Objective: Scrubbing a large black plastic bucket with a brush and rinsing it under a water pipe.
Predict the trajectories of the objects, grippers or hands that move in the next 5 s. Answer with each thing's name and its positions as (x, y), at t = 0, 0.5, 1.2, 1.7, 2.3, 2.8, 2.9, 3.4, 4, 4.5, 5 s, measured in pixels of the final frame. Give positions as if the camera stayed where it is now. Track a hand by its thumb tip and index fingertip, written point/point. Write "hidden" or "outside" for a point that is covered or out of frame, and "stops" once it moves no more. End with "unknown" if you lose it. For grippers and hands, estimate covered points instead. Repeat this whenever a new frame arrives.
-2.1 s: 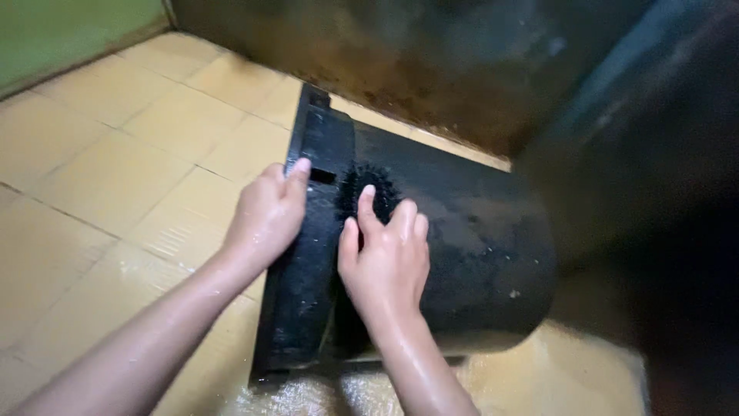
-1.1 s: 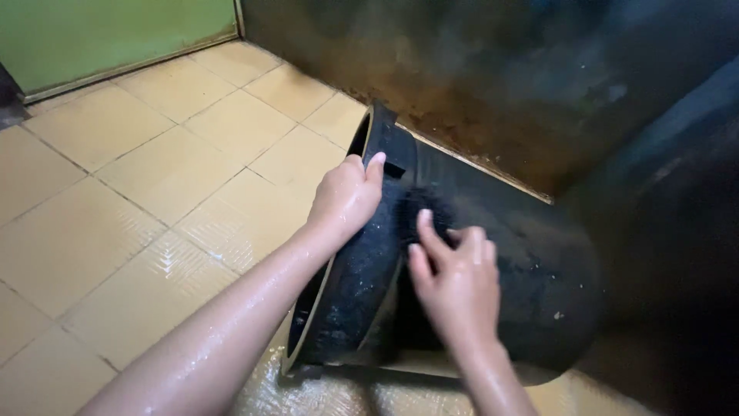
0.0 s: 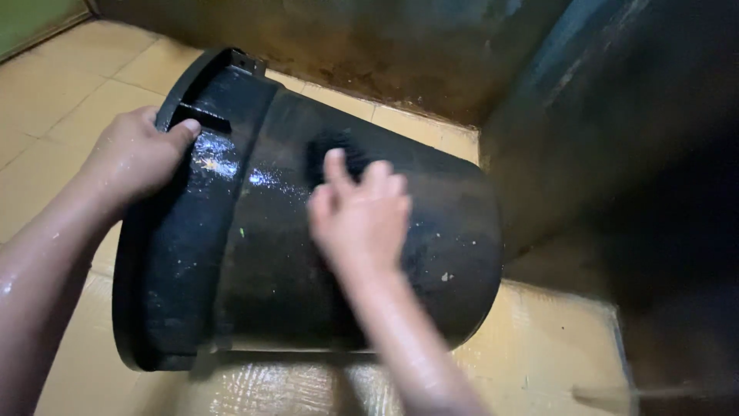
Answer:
large black plastic bucket: (309, 229) (309, 221) (298, 213) (307, 217) (304, 223) (318, 219) (314, 217) (329, 199) (332, 202) (324, 203) (311, 200)
black scrub brush: (337, 162) (357, 181) (381, 218) (426, 235) (468, 197) (462, 250) (465, 202) (438, 233) (371, 177) (462, 207) (389, 152)
left hand: (195, 125)/(186, 137) (192, 121)/(184, 136) (184, 109)/(169, 129) (191, 110)/(176, 125) (192, 117)/(186, 125) (203, 102)/(185, 114) (202, 103)/(185, 117) (213, 84)/(186, 92) (218, 63)/(198, 99) (212, 56)/(186, 96) (179, 99)/(148, 139)
right hand: (333, 191)/(344, 162) (337, 201)/(370, 189) (378, 244)/(409, 205) (399, 256)/(435, 221) (457, 208)/(466, 196) (447, 271)/(461, 241) (459, 223)/(464, 197) (423, 261)/(434, 228) (357, 199)/(368, 167) (452, 225)/(466, 207) (381, 176)/(389, 144)

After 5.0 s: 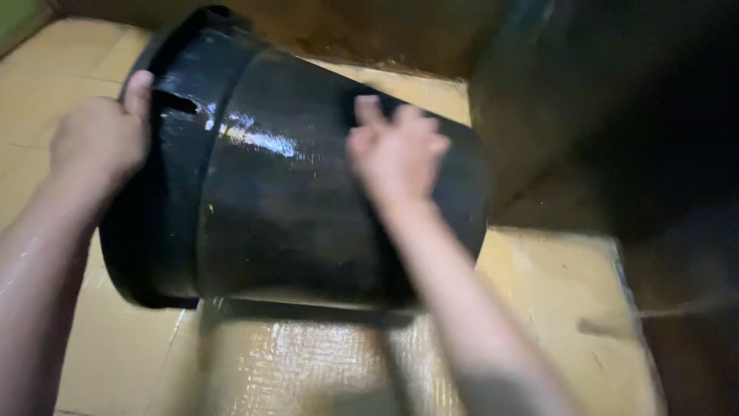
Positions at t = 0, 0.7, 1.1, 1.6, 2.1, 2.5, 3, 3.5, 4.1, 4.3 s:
large black plastic bucket: (300, 173) (295, 185) (302, 186) (305, 187) (318, 186) (314, 180) (313, 169) (314, 171) (312, 167) (318, 166)
black scrub brush: (369, 110) (438, 125) (267, 103) (467, 135) (452, 101) (333, 91) (239, 160) (238, 91) (180, 214) (180, 197)
left hand: (144, 83)/(122, 131) (141, 87)/(129, 143) (140, 88)/(134, 145) (147, 85)/(140, 141) (147, 89)/(140, 141) (150, 82)/(152, 133) (152, 77)/(164, 127) (150, 67)/(176, 118) (152, 56)/(198, 83) (156, 51)/(201, 76)
right hand: (364, 136)/(368, 101) (427, 151)/(438, 126) (254, 142)/(270, 102) (453, 152)/(472, 129) (446, 117)/(454, 100) (329, 112)/(331, 83) (243, 209)/(226, 161) (239, 130)/(234, 91) (193, 270)/(157, 219) (199, 253)/(154, 206)

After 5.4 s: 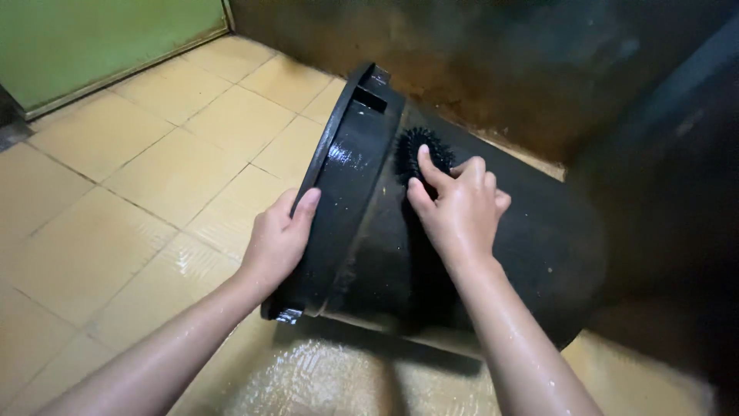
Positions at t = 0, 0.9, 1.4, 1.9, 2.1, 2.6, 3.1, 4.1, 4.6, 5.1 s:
large black plastic bucket: (436, 225) (422, 236) (430, 244) (416, 232) (417, 235) (422, 233) (430, 241) (424, 220) (442, 262) (430, 257)
black scrub brush: (423, 156) (332, 264) (396, 153) (368, 130) (360, 120) (381, 178) (385, 162) (543, 179) (465, 206) (400, 175)
left hand: (314, 192)/(315, 200) (312, 102)/(319, 133) (328, 126)/(325, 159) (318, 120)/(314, 149) (317, 127)/(315, 155) (318, 135)/(313, 155) (325, 139)/(314, 159) (289, 207)/(287, 236) (339, 141)/(335, 181) (335, 125)/(336, 164)
right hand: (414, 187)/(422, 155) (352, 314)/(318, 275) (399, 184)/(397, 157) (369, 150)/(371, 138) (362, 131)/(370, 124) (372, 211)/(375, 178) (381, 191)/(379, 168) (542, 202)/(548, 179) (439, 235)/(459, 239) (380, 206)/(392, 168)

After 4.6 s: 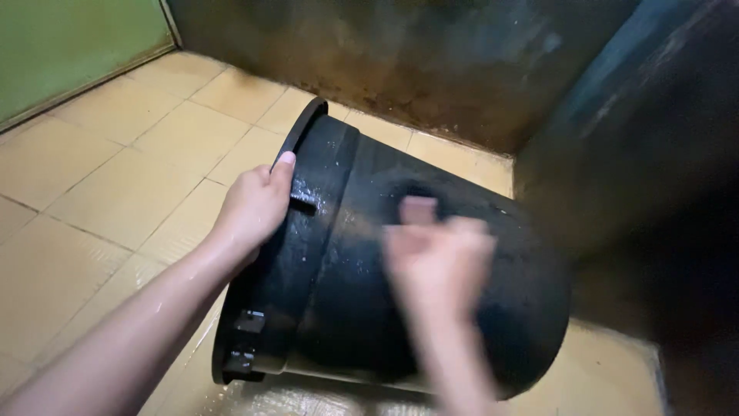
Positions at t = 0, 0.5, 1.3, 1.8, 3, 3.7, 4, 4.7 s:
large black plastic bucket: (398, 260) (389, 257) (396, 251) (387, 255) (340, 248) (336, 230) (334, 229) (349, 235)
black scrub brush: (416, 206) (349, 182) (346, 212) (558, 233) (462, 260) (550, 264) (461, 288) (516, 235)
left hand: (288, 154)/(289, 192) (283, 139)/(290, 176) (291, 144)/(286, 179) (279, 159)/(269, 188) (241, 141)/(218, 156) (235, 130)/(222, 136) (228, 127)/(216, 132) (460, 224)/(454, 193)
right hand: (394, 235)/(413, 237) (333, 213)/(341, 176) (326, 253)/(328, 209) (548, 237)/(560, 242) (448, 274)/(462, 292) (536, 279)/(547, 259) (436, 320)/(459, 281) (507, 249)/(516, 230)

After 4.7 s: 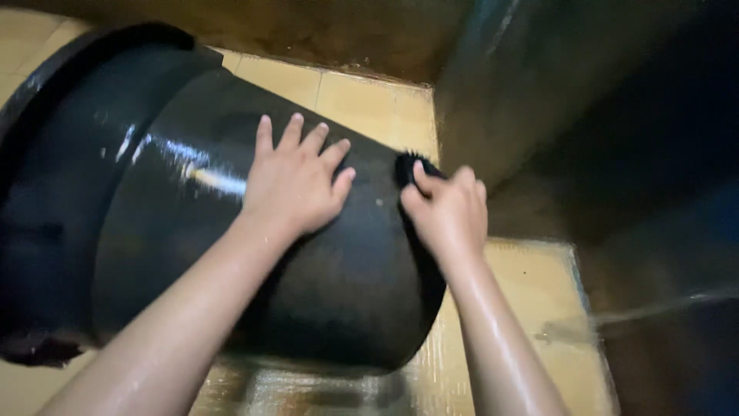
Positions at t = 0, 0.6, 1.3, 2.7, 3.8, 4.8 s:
large black plastic bucket: (225, 214) (233, 210) (230, 205) (243, 204) (334, 203) (253, 232)
black scrub brush: (417, 174) (410, 210) (396, 217) (429, 288) (503, 94) (272, 121)
left hand: (351, 176)/(343, 141) (347, 196)/(349, 166) (348, 189)/(351, 154) (348, 186)/(346, 152) (146, 228)/(159, 249) (48, 216)/(79, 207)
right hand: (408, 192)/(418, 170) (397, 240)/(405, 207) (385, 245)/(393, 213) (408, 316)/(440, 308) (501, 130)/(508, 123) (262, 144)/(282, 111)

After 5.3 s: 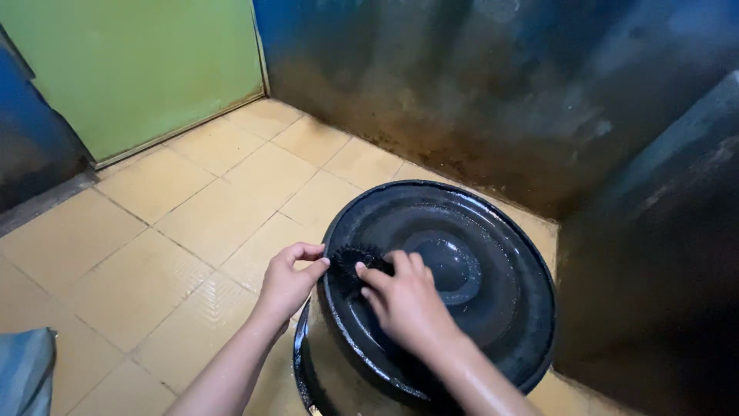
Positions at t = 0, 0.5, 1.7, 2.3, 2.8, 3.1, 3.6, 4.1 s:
black scrub brush: (358, 267) (357, 258) (379, 244) (374, 249) (410, 216) (414, 298) (407, 215) (403, 241)
right hand: (367, 296)/(358, 270) (373, 273)/(368, 257) (373, 260)/(379, 240) (377, 271)/(378, 247) (403, 238)/(407, 219) (419, 339)/(406, 301) (407, 224)/(410, 213) (402, 256)/(405, 239)

